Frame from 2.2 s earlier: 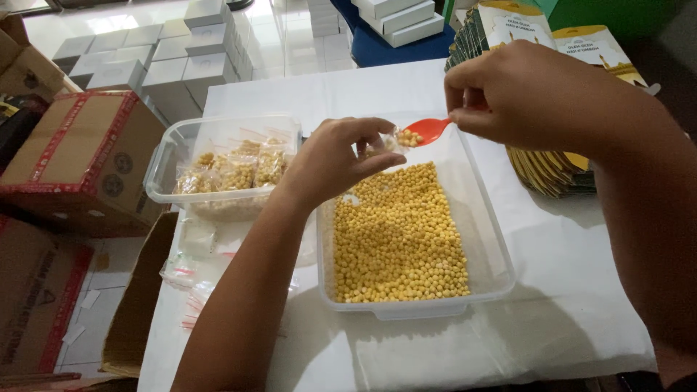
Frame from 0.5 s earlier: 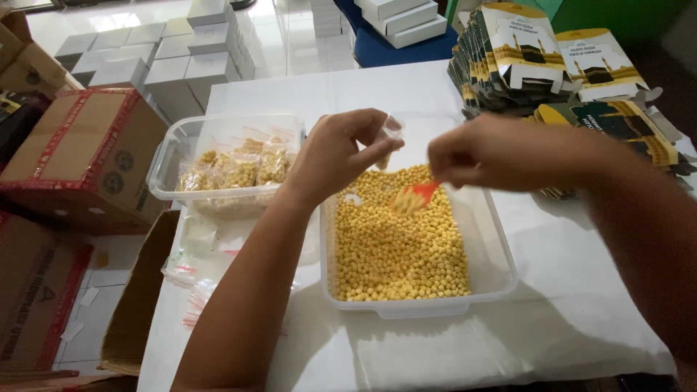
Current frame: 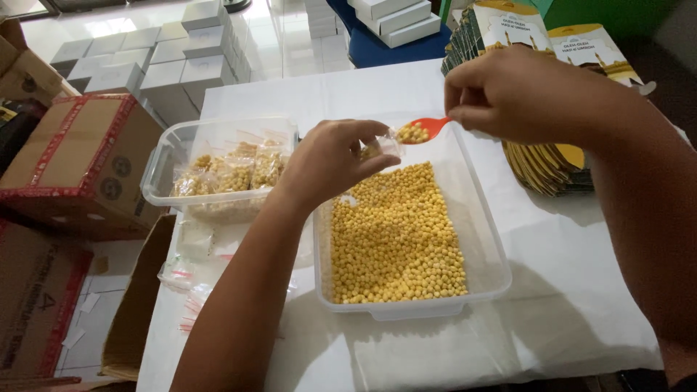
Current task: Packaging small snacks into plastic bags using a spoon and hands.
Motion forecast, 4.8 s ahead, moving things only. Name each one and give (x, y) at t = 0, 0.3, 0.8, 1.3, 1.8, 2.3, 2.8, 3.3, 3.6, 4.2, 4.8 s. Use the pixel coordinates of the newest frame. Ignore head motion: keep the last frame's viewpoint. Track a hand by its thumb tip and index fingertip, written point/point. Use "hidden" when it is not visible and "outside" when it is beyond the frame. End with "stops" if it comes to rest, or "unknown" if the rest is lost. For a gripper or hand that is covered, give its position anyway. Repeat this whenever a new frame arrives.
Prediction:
orange plastic spoon: (439, 123) (442, 117) (440, 118) (445, 130) (390, 234) stops
small clear zip bag: (380, 148) (379, 146) (379, 145) (380, 146) (371, 135) (383, 130) (379, 131) (381, 137) (386, 140) (370, 130) (239, 87)
left hand: (397, 162)/(390, 136) (398, 159)/(388, 136) (398, 160)/(387, 136) (392, 153)/(376, 146) (394, 155)/(371, 127) (375, 120)/(370, 116) (369, 112)/(368, 118) (374, 116)/(369, 122) (375, 123)/(373, 127) (361, 111)/(358, 115) (241, 74)/(230, 53)
right hand: (458, 117)/(462, 123) (461, 115)/(464, 119) (459, 114)/(464, 122) (463, 126)/(471, 129) (393, 151)/(407, 140) (396, 108)/(396, 114) (385, 113)/(389, 117) (377, 118)/(386, 121) (379, 119)/(386, 124) (389, 115)/(397, 121) (389, 99)/(410, 118)

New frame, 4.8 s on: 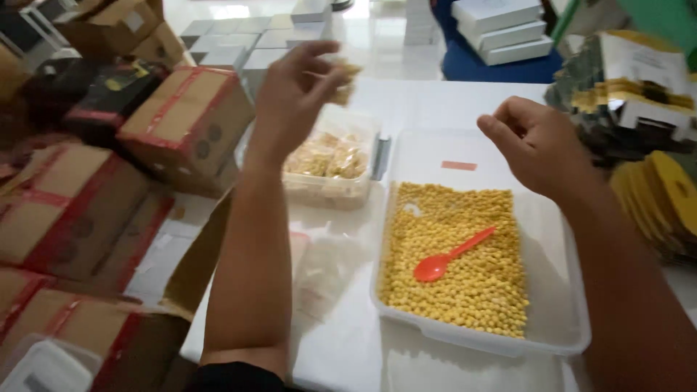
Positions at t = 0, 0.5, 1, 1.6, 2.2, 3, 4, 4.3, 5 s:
small clear zip bag: (342, 82) (294, 146) hidden hidden hidden hidden hidden hidden hidden
small clear zip bag: hidden hidden (307, 308) (269, 222) (467, 150) (474, 158) (468, 154) stops
left hand: (347, 70)/(341, 50) (306, 143)/(302, 131) (302, 317)/(305, 308) (299, 215)/(295, 218) (470, 136)/(459, 149) (490, 147)/(461, 169) (471, 137)/(454, 150) (469, 147)/(463, 156) (464, 158)/(462, 162)
right hand: (484, 119)/(502, 142) (474, 128)/(498, 149) (474, 128)/(493, 146) (472, 130)/(496, 145) (474, 147)/(477, 152) (467, 152)/(471, 162) (470, 147)/(468, 159) (472, 148)/(477, 161) (479, 137)/(485, 158)

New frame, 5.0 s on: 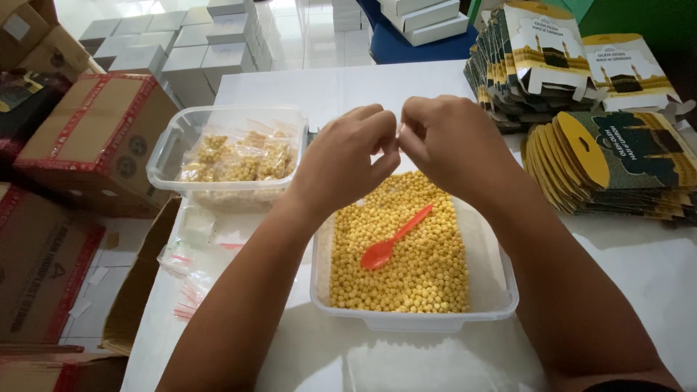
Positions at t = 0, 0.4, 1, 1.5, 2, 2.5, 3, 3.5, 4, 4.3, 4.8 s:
orange plastic spoon: (394, 240) (394, 240) (394, 240) (394, 240) (394, 240) (394, 240) (402, 258) (382, 232) (387, 240) (423, 205) (460, 138)
small clear zip bag: (396, 136) (396, 127) (394, 129) (394, 128) (396, 128) (388, 129) (388, 134) (390, 132) (390, 130) (390, 150) (395, 158)
left hand: (391, 144)/(390, 149) (394, 156)/(399, 105) (408, 148)/(409, 109) (404, 146)/(407, 107) (410, 142)/(410, 105) (407, 142)/(399, 107) (409, 150)/(401, 114) (407, 149)/(400, 106) (406, 144)/(402, 107) (413, 165)/(408, 133) (416, 178)/(413, 144)
right hand: (402, 121)/(412, 142) (407, 117)/(401, 135) (392, 120)/(407, 147) (400, 114)/(410, 146) (395, 120)/(416, 152) (404, 190)/(403, 194) (412, 245)/(415, 239) (389, 224)/(394, 232) (400, 230)/(405, 238) (438, 199)/(440, 209) (486, 132)/(494, 140)

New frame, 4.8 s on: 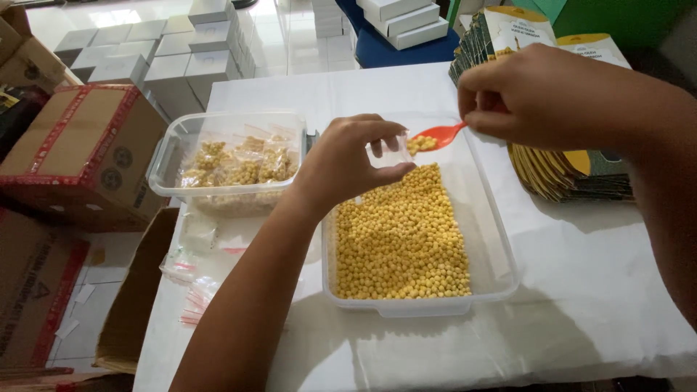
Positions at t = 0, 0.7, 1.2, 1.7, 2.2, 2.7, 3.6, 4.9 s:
orange plastic spoon: (453, 130) (401, 222) (412, 222) (472, 139) (453, 127) (427, 139) (403, 254) (447, 132)
small clear zip bag: (392, 151) (382, 118) (387, 126) (395, 147) (395, 153) (391, 155) (378, 120) (393, 156)
left hand: (413, 169)/(408, 138) (403, 123)/(393, 99) (407, 135)/(400, 114) (416, 160)/(404, 132) (416, 170)/(406, 138) (416, 175)/(410, 139) (400, 123)/(388, 103) (411, 173)/(406, 146)
right hand: (476, 123)/(484, 130) (408, 209)/(415, 216) (420, 210)/(423, 220) (486, 137)/(496, 144) (477, 115)/(492, 134) (445, 130)/(455, 141) (402, 229)/(422, 235) (467, 121)/(485, 138)

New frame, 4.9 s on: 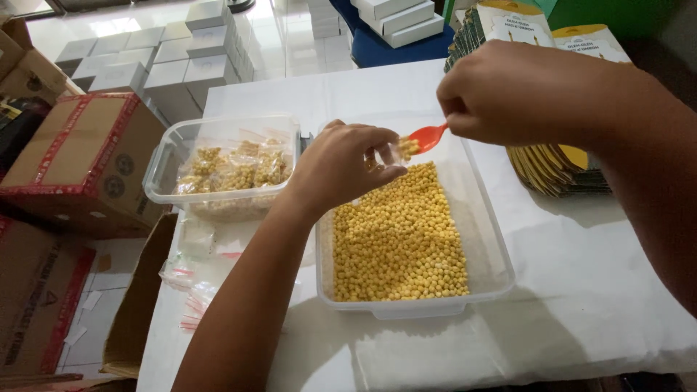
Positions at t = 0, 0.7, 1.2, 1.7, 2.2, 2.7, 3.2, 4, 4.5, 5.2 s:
orange plastic spoon: (440, 130) (411, 247) (402, 252) stops
small clear zip bag: (387, 156) (380, 150) (383, 140) (383, 134) (391, 139) (372, 133) (359, 110) hidden hidden hidden
small clear zip bag: hidden hidden hidden hidden hidden hidden hidden hidden (268, 316) (362, 163)
left hand: (405, 172)/(400, 145) (400, 147)/(385, 138) (396, 128)/(380, 119) (373, 113)/(373, 115) (386, 117)/(384, 121) (362, 110)/(362, 118) (365, 112)/(344, 76) (223, 149)/(227, 143) (259, 329)/(256, 329) (353, 139)/(356, 145)
right hand: (459, 117)/(478, 134) (409, 230)/(426, 229) (394, 121)/(398, 126) (393, 112)/(393, 117) (389, 117)/(390, 121) (391, 115)/(394, 122) (387, 102)/(392, 114) (378, 146)/(397, 156) (389, 160)/(404, 168) (380, 143)/(379, 141)

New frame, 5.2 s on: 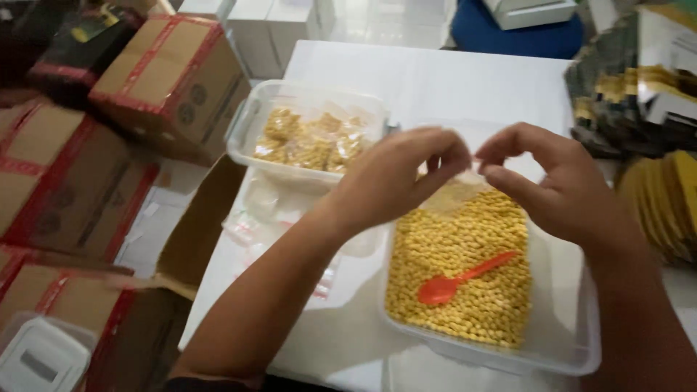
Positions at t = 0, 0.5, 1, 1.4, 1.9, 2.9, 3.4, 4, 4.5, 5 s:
small clear zip bag: (457, 187) (479, 169) (492, 173) (487, 168) (488, 168) (490, 167) (490, 165) (493, 167) (501, 180) (495, 176)
left hand: (461, 164)/(460, 170) (473, 156)/(475, 149) (492, 181)/(484, 180) (511, 161)/(473, 174) (499, 147)/(476, 167) (489, 160)/(489, 170) (489, 165)/(479, 167) (495, 188)/(511, 144) (521, 184)/(522, 159) (516, 189)/(516, 158)
right hand: (484, 169)/(480, 163) (486, 174)/(486, 167) (483, 168)/(481, 172) (484, 164)/(486, 170) (483, 162)/(484, 171) (485, 160)/(499, 177) (490, 157)/(503, 173) (503, 161)/(506, 183) (498, 166)/(539, 192) (503, 163)/(531, 191)

